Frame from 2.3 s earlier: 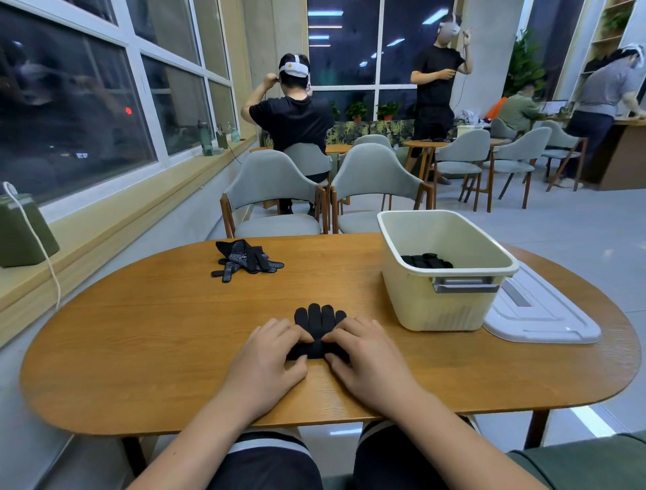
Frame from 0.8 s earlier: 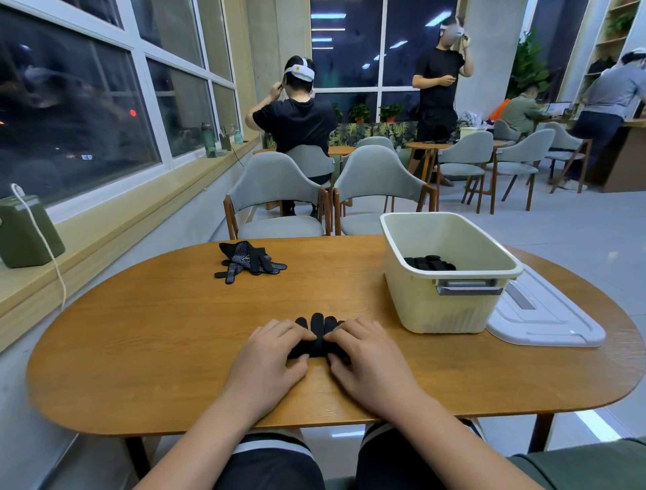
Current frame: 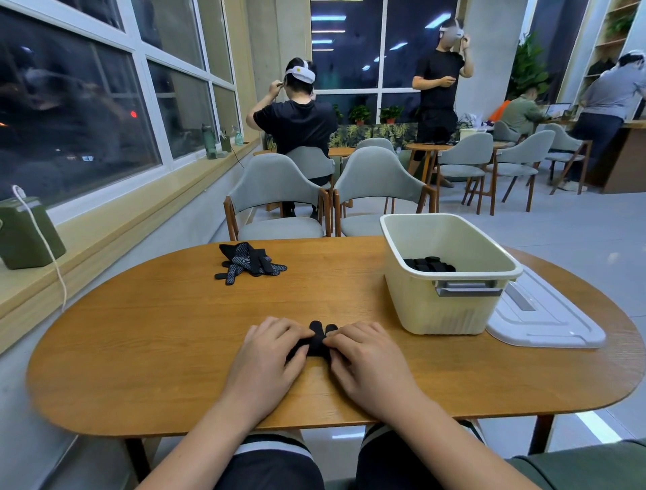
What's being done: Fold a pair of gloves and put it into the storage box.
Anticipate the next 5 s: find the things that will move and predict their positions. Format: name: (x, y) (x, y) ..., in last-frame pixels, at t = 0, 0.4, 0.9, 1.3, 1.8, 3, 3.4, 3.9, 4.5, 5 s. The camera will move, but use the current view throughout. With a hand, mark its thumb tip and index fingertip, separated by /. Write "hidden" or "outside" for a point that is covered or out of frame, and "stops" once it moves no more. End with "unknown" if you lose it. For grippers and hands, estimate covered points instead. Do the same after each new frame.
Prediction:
pair of black gloves: (317, 343) (317, 340) (313, 346) (316, 340) (317, 335) (320, 328) (325, 283) (422, 231) (448, 264) (445, 263)
left hand: (305, 348)/(312, 337) (303, 348)/(313, 327) (302, 350)/(310, 333) (301, 348)/(309, 330) (300, 344)/(305, 322) (312, 331)/(315, 309) (317, 286)/(325, 264) (410, 235)/(415, 220) (438, 270)/(433, 261) (430, 270)/(429, 268)
right hand: (334, 352)/(327, 345) (334, 352)/(323, 325) (334, 354)/(328, 344) (335, 355)/(326, 332) (336, 352)/(329, 316) (329, 332)/(325, 318) (337, 284)/(333, 273) (434, 240)/(429, 227) (453, 269)/(454, 260) (443, 266)/(445, 263)

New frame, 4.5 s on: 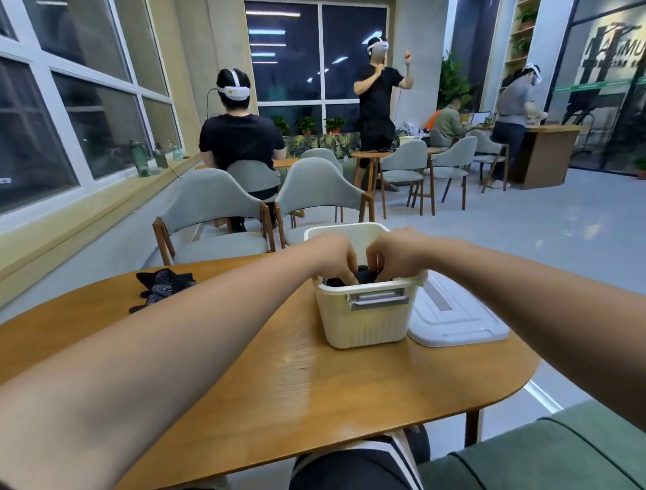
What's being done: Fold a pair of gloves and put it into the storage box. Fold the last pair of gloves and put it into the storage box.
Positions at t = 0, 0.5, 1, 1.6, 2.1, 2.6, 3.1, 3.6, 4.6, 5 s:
pair of black gloves: (364, 275) (362, 275) (361, 275) (343, 279) stops
black glove with grip dots: (164, 286) (164, 286) (164, 286) (164, 286) (164, 286) (164, 286) (149, 298) (180, 278) (244, 330) (249, 340)
left hand: (357, 281)/(354, 272) (354, 281)/(354, 278) (358, 277)/(352, 267) (253, 265)/(252, 265) (152, 326)/(154, 313) (158, 315)/(156, 308) (132, 273)/(141, 272) (161, 249)/(163, 246) (196, 330)/(216, 313) (220, 319)/(237, 313)
right hand: (372, 279)/(372, 270) (366, 275)/(370, 273) (377, 279)/(372, 273) (268, 249)/(268, 241) (222, 345)/(221, 333) (221, 358)/(225, 354) (221, 356)/(225, 353) (220, 350)/(226, 330) (243, 319)/(241, 320) (250, 325)/(242, 328)

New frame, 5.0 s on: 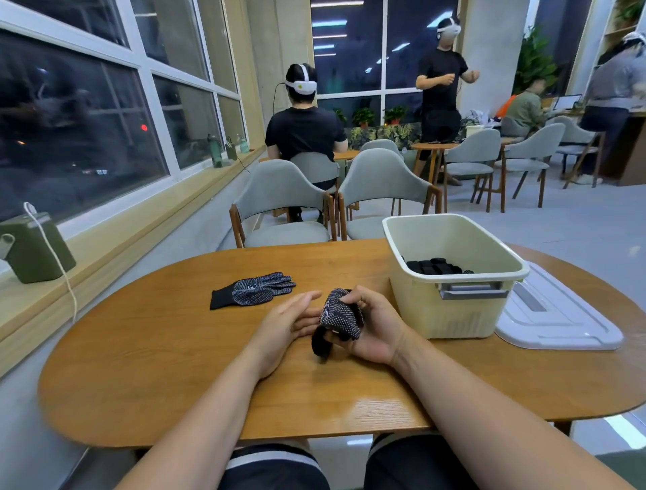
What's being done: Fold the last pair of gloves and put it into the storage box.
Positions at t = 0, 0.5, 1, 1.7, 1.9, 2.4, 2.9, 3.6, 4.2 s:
black glove with grip dots: (339, 317) (329, 317) (307, 304) (315, 307) (333, 313) (338, 334) (333, 348) (333, 351) (328, 357)
left hand: (309, 297)/(322, 293) (312, 310)/(311, 287) (293, 301)/(288, 276) (304, 308)/(304, 279) (321, 325)/(323, 295) (329, 359)/(335, 336) (330, 372)/(326, 341) (337, 379)/(351, 371) (314, 354)/(323, 347)
right hand: (339, 304)/(331, 306) (349, 277)/(340, 294) (366, 269)/(347, 280) (354, 271)/(312, 301) (369, 266)/(320, 295) (373, 266)/(328, 290) (372, 262)/(352, 274) (347, 275)/(333, 291) (347, 280)/(335, 298)

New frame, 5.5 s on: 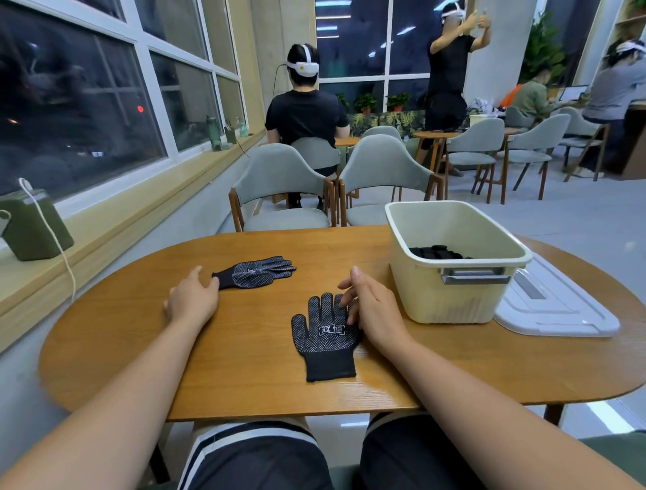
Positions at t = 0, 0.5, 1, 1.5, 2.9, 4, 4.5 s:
black glove with grip dots: (253, 274) (250, 277) (265, 268) (333, 272) (339, 333) (325, 335) (325, 334)
left hand: (215, 277)/(201, 270) (220, 284)/(214, 284) (244, 252)/(246, 253) (324, 251)/(332, 245) (319, 340)/(331, 336) (296, 311)/(293, 313) (303, 313)/(301, 302)
right hand: (358, 267)/(342, 289) (357, 268)/(341, 292) (354, 269)/(339, 292) (359, 258)/(314, 296) (358, 257)/(351, 255) (330, 373)/(336, 357) (337, 371)/(333, 355)

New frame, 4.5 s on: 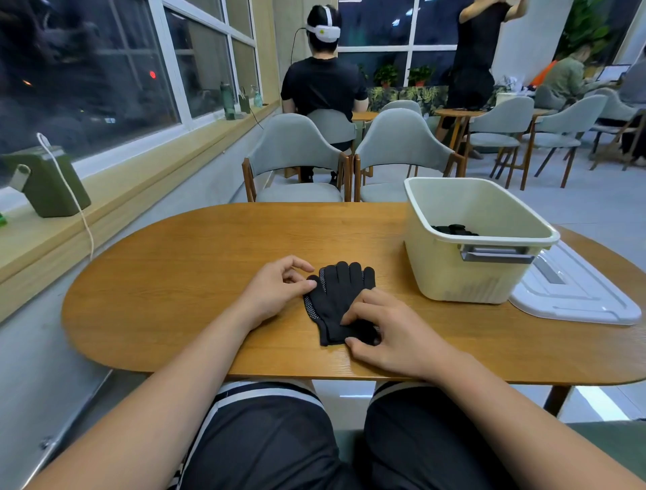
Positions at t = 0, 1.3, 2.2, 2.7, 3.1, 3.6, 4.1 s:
left hand: (316, 282)/(314, 272) (306, 272)/(299, 271) (317, 266)/(319, 264) (324, 262)/(321, 264) (316, 262)/(315, 267) (338, 255)/(338, 255) (333, 252)/(331, 254)
right hand: (348, 339)/(345, 324) (325, 324)/(326, 325) (333, 334)/(331, 331) stops

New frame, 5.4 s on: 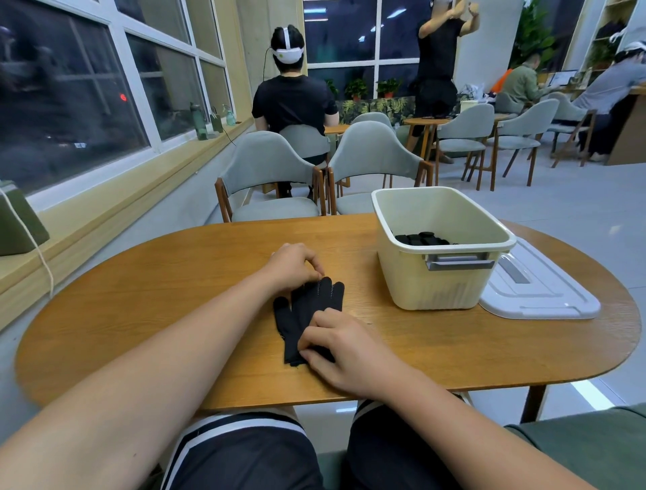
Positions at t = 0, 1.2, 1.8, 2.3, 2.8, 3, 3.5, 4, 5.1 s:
left hand: (320, 275)/(321, 275) (330, 277)/(326, 279) (343, 284)/(340, 281) (340, 283)/(335, 282) (345, 280)/(339, 276) (331, 268)/(330, 266) (296, 328)/(299, 326) (307, 368)/(302, 356) (293, 335)/(296, 337)
right hand: (303, 350)/(303, 350) (304, 350)/(303, 349) (303, 348)/(302, 349) (302, 350)/(301, 349) (302, 352)/(301, 348) (302, 351)/(302, 347) (307, 348)/(308, 345) (309, 355)/(309, 352) (312, 335)/(316, 334)

